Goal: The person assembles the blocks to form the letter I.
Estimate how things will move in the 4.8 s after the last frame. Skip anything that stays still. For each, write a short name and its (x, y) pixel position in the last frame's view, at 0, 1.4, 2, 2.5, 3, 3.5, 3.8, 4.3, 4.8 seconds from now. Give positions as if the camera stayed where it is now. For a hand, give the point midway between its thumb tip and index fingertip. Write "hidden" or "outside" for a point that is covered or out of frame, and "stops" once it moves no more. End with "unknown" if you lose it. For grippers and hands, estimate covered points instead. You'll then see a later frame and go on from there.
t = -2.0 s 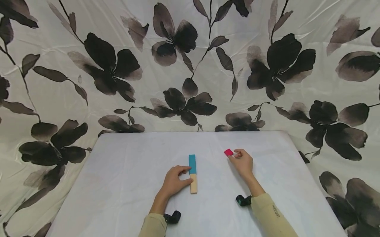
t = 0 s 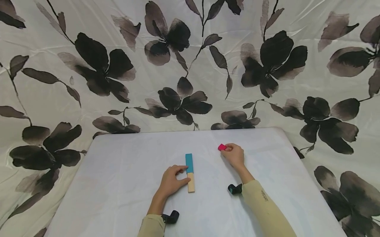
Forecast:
small red cube block: (222, 147) (205, 142) (198, 142) (194, 144) (191, 145) (189, 146) stops
right hand: (218, 148) (201, 142) (194, 142) (190, 143) (187, 144) (185, 145) stops

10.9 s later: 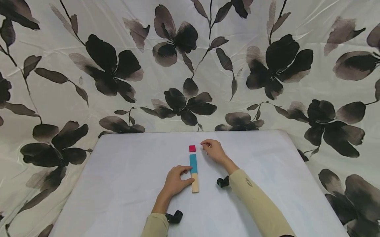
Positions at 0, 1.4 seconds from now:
left hand: (188, 172) (182, 168)
right hand: (197, 145) (214, 145)

